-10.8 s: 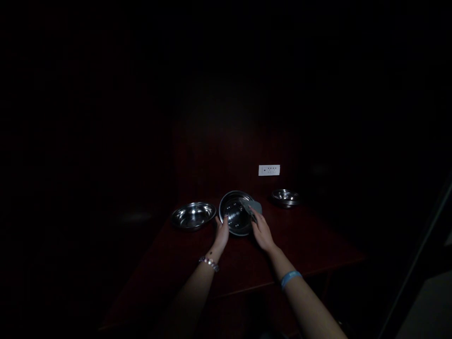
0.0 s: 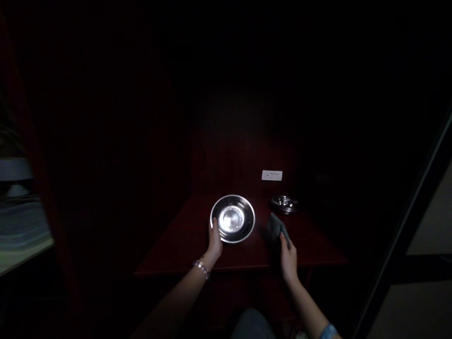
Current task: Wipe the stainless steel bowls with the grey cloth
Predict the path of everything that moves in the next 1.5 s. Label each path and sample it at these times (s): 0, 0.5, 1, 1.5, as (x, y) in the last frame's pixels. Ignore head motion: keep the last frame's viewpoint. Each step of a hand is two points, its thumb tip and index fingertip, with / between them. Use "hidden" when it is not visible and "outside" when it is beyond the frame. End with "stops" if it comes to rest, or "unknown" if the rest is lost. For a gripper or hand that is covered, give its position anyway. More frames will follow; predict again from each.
stainless steel bowl: (232, 218) (240, 225) (241, 230) (243, 230)
grey cloth: (278, 230) (242, 244) (258, 232) (256, 239)
left hand: (215, 219)/(218, 215) (222, 225)/(224, 222) (225, 225)/(228, 223) (226, 225)/(230, 224)
right hand: (282, 235)/(276, 231) (238, 260)/(232, 247) (251, 249)/(248, 234) (246, 252)/(245, 240)

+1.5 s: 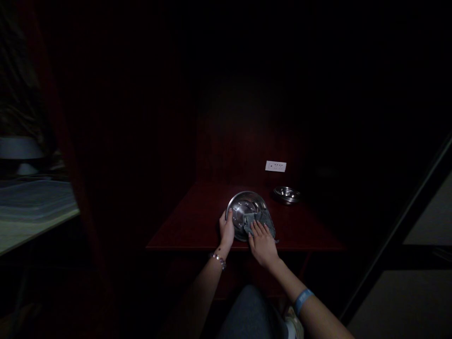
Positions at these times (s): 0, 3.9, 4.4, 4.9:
stainless steel bowl: (247, 215) (253, 200) (257, 197) (261, 204)
grey cloth: (259, 224) (258, 219) (261, 217) (266, 218)
left hand: (231, 209)/(235, 209) (243, 210)/(245, 211) (254, 216)/(251, 210) (249, 216)/(251, 213)
right hand: (249, 235)/(248, 225) (257, 212)/(255, 208) (257, 213)/(256, 210) (261, 211)/(261, 211)

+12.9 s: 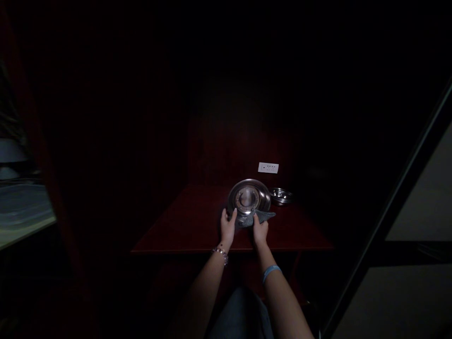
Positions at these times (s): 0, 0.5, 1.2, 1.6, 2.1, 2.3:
left hand: (237, 210)/(234, 207) (242, 215)/(241, 214) (245, 216)/(238, 209) (241, 213)/(239, 212) (237, 210)/(235, 207) (245, 217)/(237, 208)

